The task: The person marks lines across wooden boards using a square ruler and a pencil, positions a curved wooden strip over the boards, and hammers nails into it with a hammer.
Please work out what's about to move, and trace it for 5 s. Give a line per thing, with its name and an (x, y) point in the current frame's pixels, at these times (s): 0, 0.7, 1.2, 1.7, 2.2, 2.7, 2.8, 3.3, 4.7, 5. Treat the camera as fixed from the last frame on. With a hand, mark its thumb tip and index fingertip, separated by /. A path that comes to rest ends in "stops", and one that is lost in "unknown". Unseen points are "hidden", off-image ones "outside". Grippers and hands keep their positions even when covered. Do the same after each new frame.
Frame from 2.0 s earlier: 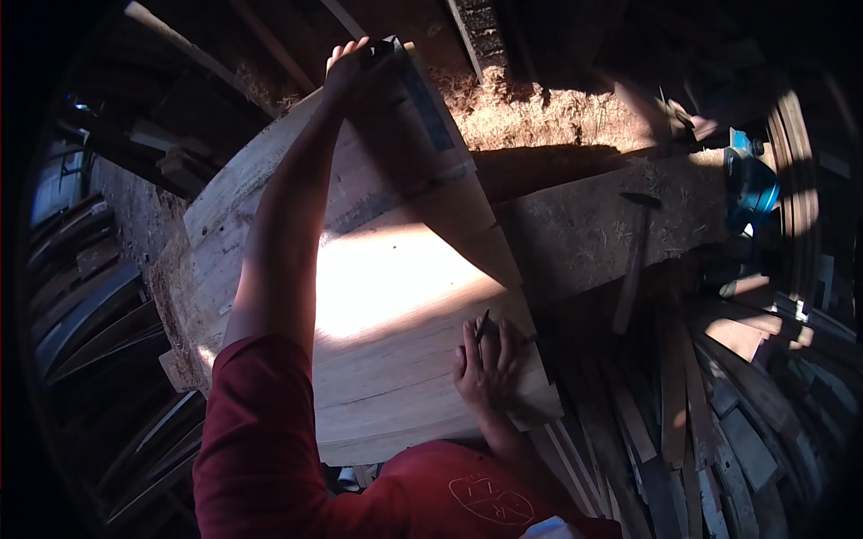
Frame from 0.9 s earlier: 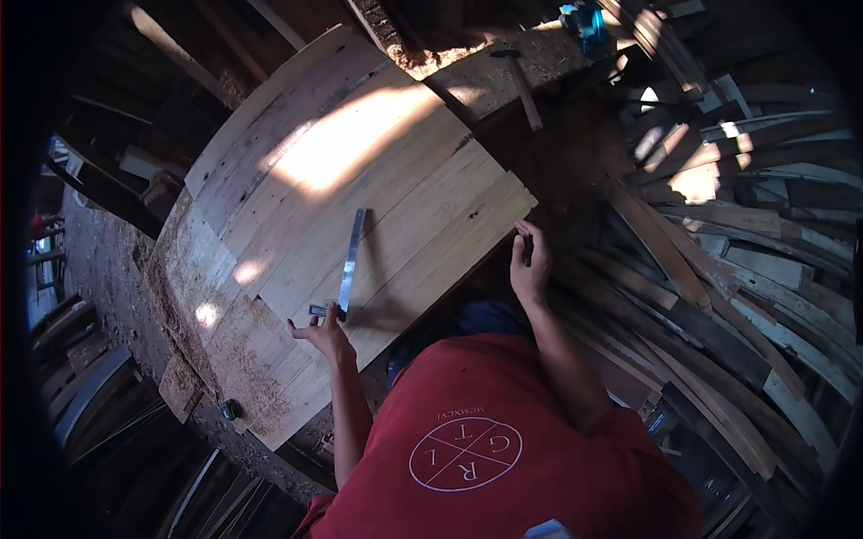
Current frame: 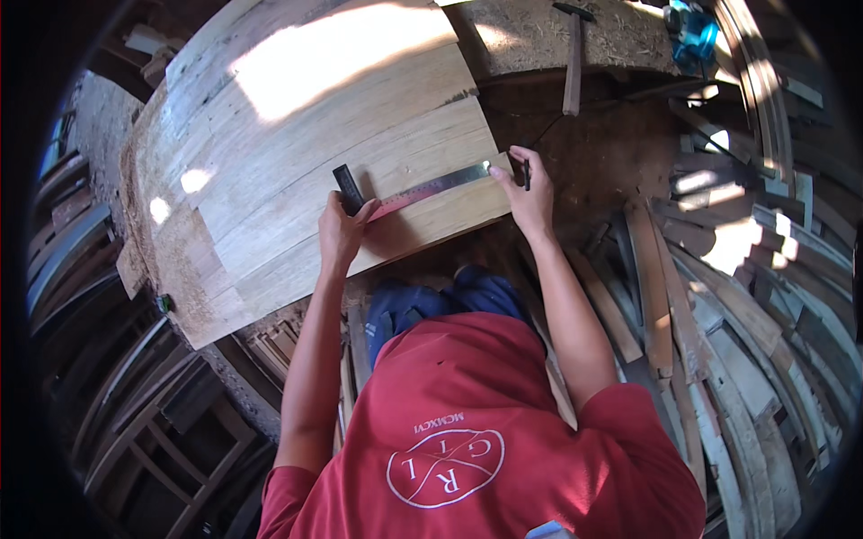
dark pencil: (527, 174) (516, 163) (517, 166) (518, 165) (519, 166) (517, 165) (519, 166) (520, 164) (476, 155) (478, 157)
right hand: (495, 169)/(514, 151) (484, 158)/(493, 142) (485, 158)/(494, 141) (486, 158)/(493, 142) (485, 158)/(496, 144) (484, 156)/(494, 144) (486, 157)/(496, 143) (485, 157)/(496, 144) (454, 158)/(458, 156) (455, 162)/(459, 160)

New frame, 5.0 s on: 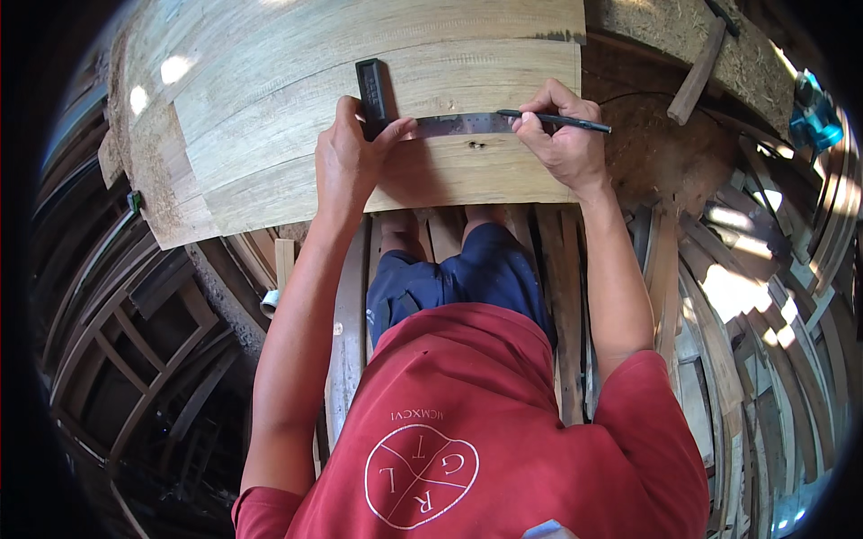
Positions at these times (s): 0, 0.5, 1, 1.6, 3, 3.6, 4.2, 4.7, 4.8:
metal try square with black handle: (445, 125) (443, 126) (446, 125) (445, 127) outside outside stops
dark pencil: (554, 120) (550, 120) (554, 121) (554, 119) (621, 85) outside stops
left hand: (412, 123)/(361, 118) (411, 124)/(360, 120) (413, 124)/(362, 119) (412, 124)/(363, 121) outside outside stops
right hand: (522, 114)/(528, 113) (522, 115)/(526, 113) (522, 114)/(530, 113) (524, 113)/(531, 112) (617, 46)/(603, 36) outside outside stops

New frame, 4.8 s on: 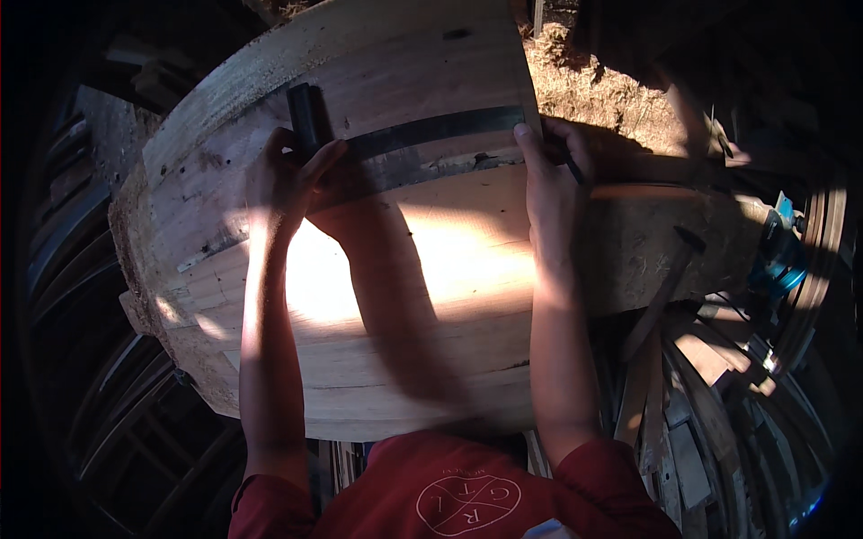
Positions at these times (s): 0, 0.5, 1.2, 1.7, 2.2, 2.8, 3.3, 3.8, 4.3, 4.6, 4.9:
metal try square with black handle: (398, 136) (401, 136) (384, 140) (373, 140) (372, 140) (370, 141) (370, 141) (372, 143) (395, 134) (383, 138) (264, 262)
dark pencil: (570, 163) (575, 165) (509, 110) (511, 111) (510, 111) (511, 111) (512, 115) (516, 113) (524, 87) (667, 350) outside
left hand: (343, 145)/(307, 152) (344, 146)/(307, 151) (349, 148)/(310, 148) (351, 152)/(310, 153) (350, 151)/(310, 152) (351, 152)/(311, 153) (352, 150)/(310, 154) (351, 151)/(309, 154) (361, 134)/(320, 135) (351, 124)/(315, 121) (251, 256)/(242, 256)
right hand: (521, 127)/(535, 126) (524, 129)/(538, 128) (467, 109)/(472, 107) (469, 114)/(480, 113) (470, 112)/(476, 111) (470, 112)/(475, 111) (468, 114)/(474, 112) (480, 114)/(476, 115) (491, 81)/(493, 80) (640, 343)/(632, 313) outside

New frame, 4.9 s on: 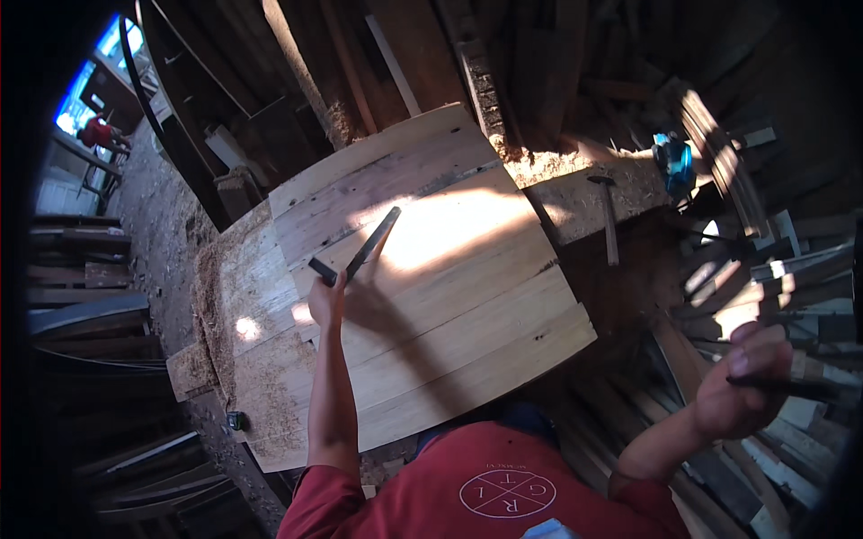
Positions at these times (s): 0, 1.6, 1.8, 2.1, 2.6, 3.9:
metal try square with black handle: (364, 252) (322, 327) stops
left hand: (344, 271)/(330, 284) (427, 347)/(420, 320) (423, 344)/(416, 315) (419, 340)/(412, 312) (418, 334)/(407, 305) (374, 362)/(357, 349)

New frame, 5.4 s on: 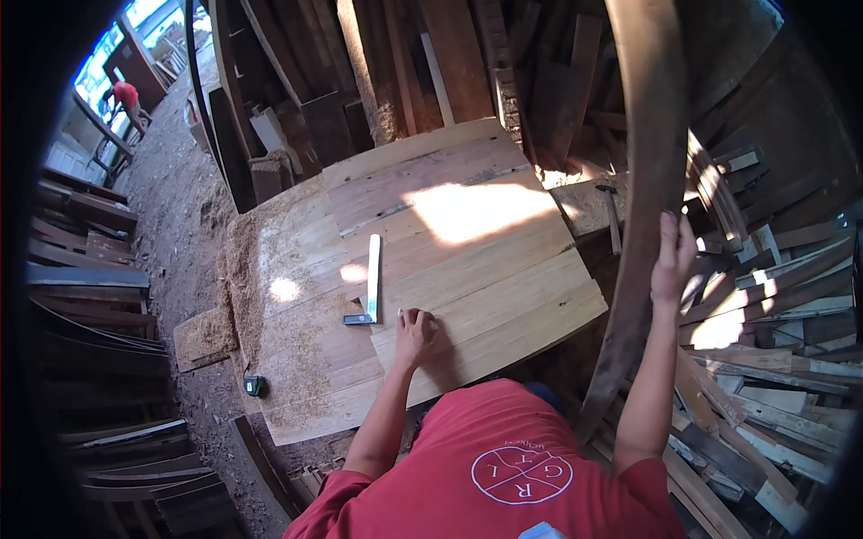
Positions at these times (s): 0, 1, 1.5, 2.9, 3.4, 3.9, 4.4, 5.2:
long dark wooden strip: (654, 189) (513, 229) (535, 286) (520, 274) (517, 263) (526, 265) stops
left hand: (436, 331)/(429, 316) (428, 330)/(422, 319) (443, 312)/(440, 302) (454, 159)/(449, 154) (462, 160)/(458, 158) (463, 162)/(460, 152) stops
right hand: (670, 213)/(660, 201) (544, 271)/(553, 282) (590, 340)/(599, 347) (578, 374)/(588, 388) (582, 384)/(590, 394) (583, 366)/(595, 370) (542, 285)/(548, 284) (558, 296)/(558, 294)

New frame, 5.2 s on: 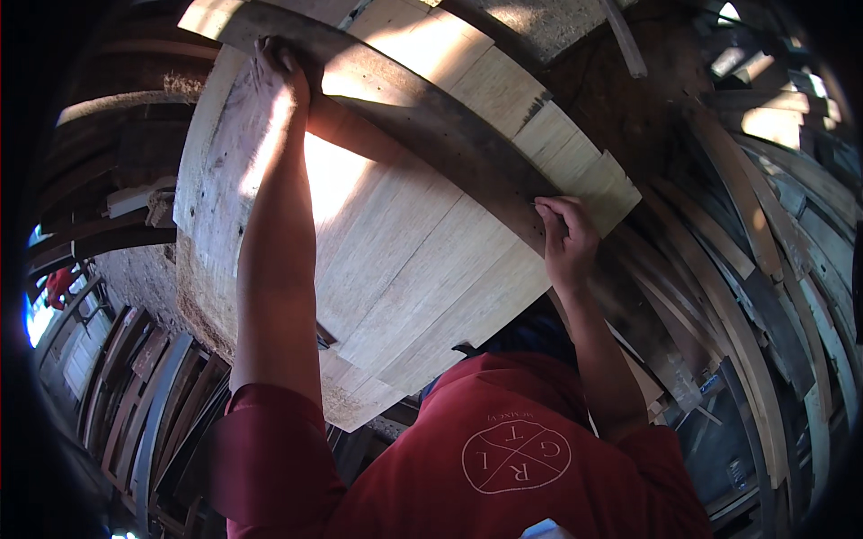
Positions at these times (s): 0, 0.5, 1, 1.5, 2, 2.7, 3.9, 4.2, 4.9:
long dark wooden strip: (475, 155) (476, 155) (469, 156) (463, 143) (445, 135) (476, 154) (495, 176) (493, 172) (491, 170)
left hand: (288, 48)/(274, 35) (289, 47)/(277, 34) (288, 49)/(275, 35) (306, 49)/(287, 36) (291, 47)/(282, 46) (291, 43)/(276, 42) (270, 42)/(264, 37) stops
right hand: (546, 205)/(544, 200) (535, 208)/(536, 203) (530, 206)/(536, 203) (537, 202)/(544, 209) (527, 208)/(536, 205) (537, 206)/(542, 202) (575, 247)/(577, 246) stops

